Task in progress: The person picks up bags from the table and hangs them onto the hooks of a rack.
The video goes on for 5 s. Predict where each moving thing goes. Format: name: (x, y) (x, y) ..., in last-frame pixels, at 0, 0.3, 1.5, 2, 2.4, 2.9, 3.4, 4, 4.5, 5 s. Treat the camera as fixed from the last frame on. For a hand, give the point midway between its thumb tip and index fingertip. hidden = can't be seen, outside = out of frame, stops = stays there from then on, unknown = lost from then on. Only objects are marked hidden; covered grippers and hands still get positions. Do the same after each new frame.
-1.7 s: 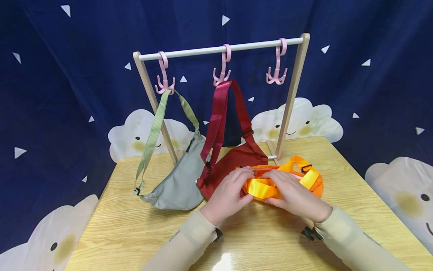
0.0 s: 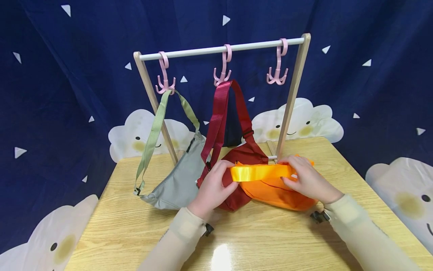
orange waist bag: (276, 187) (275, 186) (265, 189) (263, 193) (262, 195) (264, 194) (266, 191) (263, 187) (261, 183) (265, 180)
left hand: (238, 174) (236, 171) (232, 158) (234, 148) (237, 142) (240, 135) (238, 125) (236, 122) (239, 117) (243, 112)
right hand: (282, 171) (283, 166) (284, 147) (285, 130) (290, 113) (291, 101) (290, 91) (291, 87) (293, 79) (294, 72)

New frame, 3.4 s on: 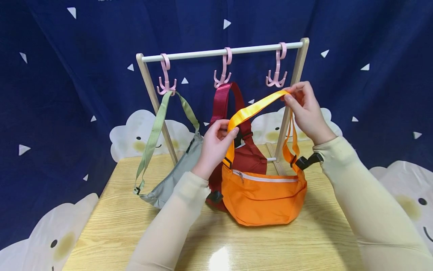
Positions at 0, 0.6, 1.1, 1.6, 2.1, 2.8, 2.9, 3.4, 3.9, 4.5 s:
orange waist bag: (264, 191) (261, 187) (259, 184) (263, 180) (263, 177) (263, 177) (263, 178) (263, 179) stops
left hand: (237, 126) (236, 123) (238, 118) (243, 114) (247, 112) (250, 113) (251, 113) (250, 115) (249, 119) (249, 124)
right hand: (288, 94) (289, 89) (292, 82) (293, 75) (291, 71) (290, 73) (291, 74) (291, 78) (289, 82) (288, 86)

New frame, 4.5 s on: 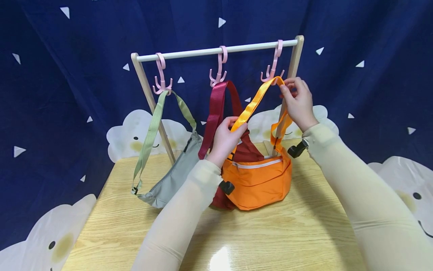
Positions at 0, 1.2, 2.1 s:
left hand: (245, 122) (243, 138) (240, 148)
right hand: (284, 85) (287, 107) (290, 130)

